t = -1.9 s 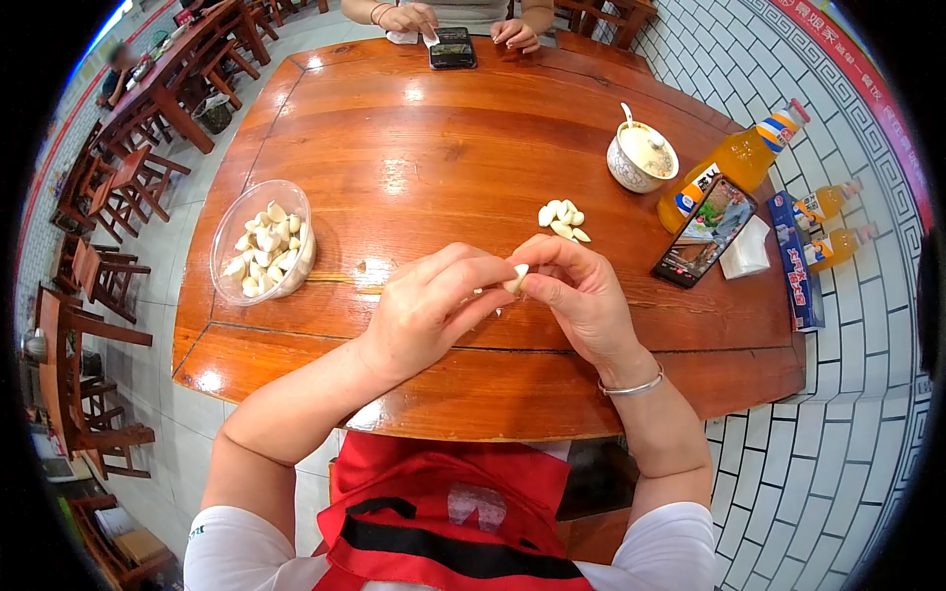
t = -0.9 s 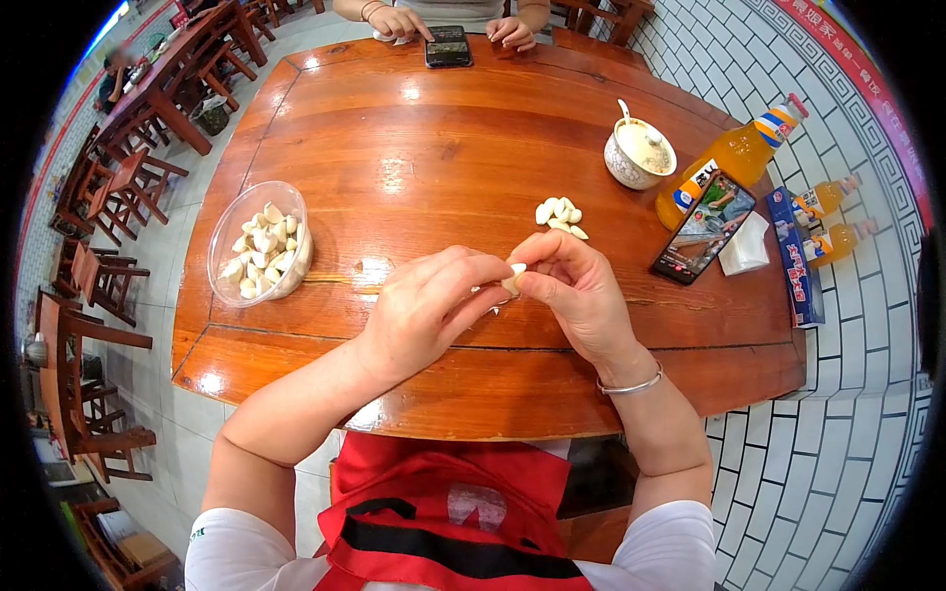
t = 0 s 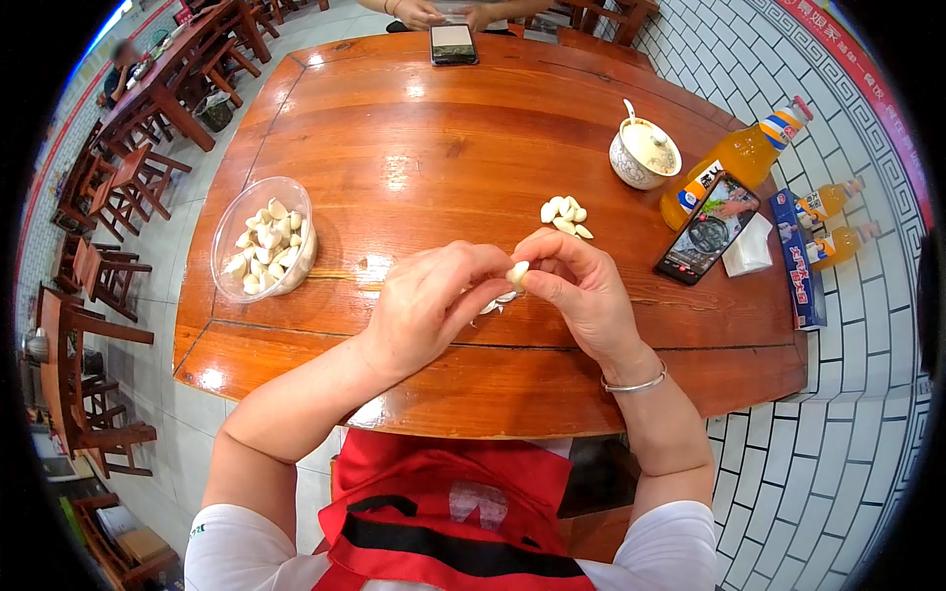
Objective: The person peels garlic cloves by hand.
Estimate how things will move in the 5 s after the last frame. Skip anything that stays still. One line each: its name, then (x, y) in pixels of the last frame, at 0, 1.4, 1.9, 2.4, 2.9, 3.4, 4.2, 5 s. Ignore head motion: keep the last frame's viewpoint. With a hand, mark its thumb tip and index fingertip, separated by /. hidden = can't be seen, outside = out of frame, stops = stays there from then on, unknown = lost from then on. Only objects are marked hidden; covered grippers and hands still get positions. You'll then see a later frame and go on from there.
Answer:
garlic clove: (517, 273) (534, 264) (520, 277) stops
right hand: (523, 278)/(517, 262) (555, 255)/(530, 249) (533, 269)/(513, 260) (520, 287)/(507, 266) stops

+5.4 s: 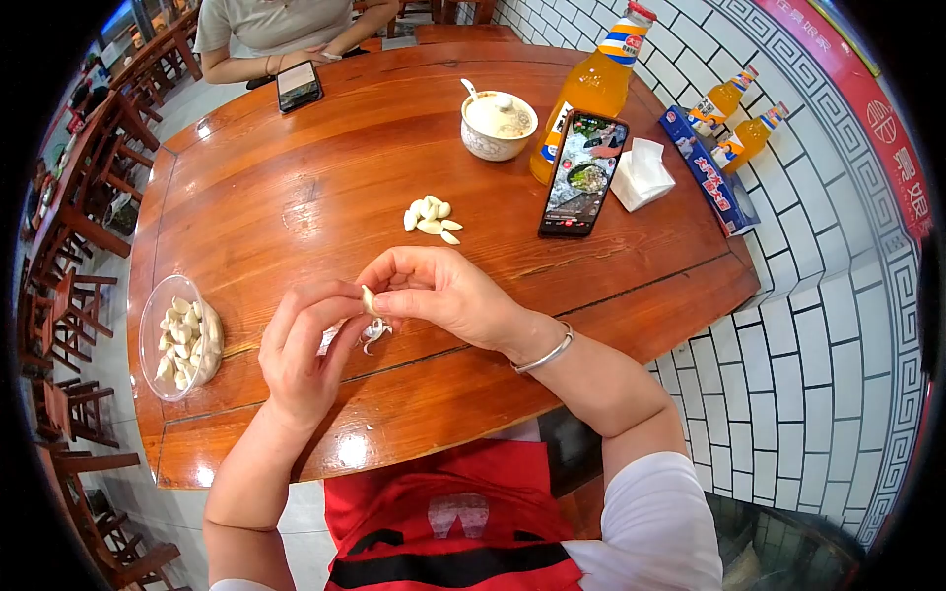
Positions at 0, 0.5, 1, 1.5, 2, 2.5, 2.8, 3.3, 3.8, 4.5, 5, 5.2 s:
garlic clove: (368, 300) (370, 304) (372, 299) (371, 300) (373, 293) (383, 272) (380, 271) (371, 280) (381, 263) (374, 307) (369, 301) (368, 300)
left hand: (365, 314)/(354, 301) (360, 318)/(354, 306) (362, 314)/(348, 301) (359, 317)/(352, 304) (358, 317)/(349, 306) (348, 314)/(342, 307) (345, 306)/(340, 308) (379, 325)/(361, 311) (362, 320)/(349, 324) (359, 308)/(351, 290) (364, 314)/(358, 308) (364, 313)/(356, 304)
right hand: (375, 301)/(358, 294) (376, 303)/(360, 297) (379, 293)/(359, 288) (382, 292)/(357, 284) (391, 275)/(361, 273) (405, 256)/(373, 252) (401, 258)/(372, 250) (370, 294)/(363, 264) (393, 260)/(367, 244) (375, 291)/(354, 280) (373, 299)/(352, 290) (373, 300)/(351, 288)

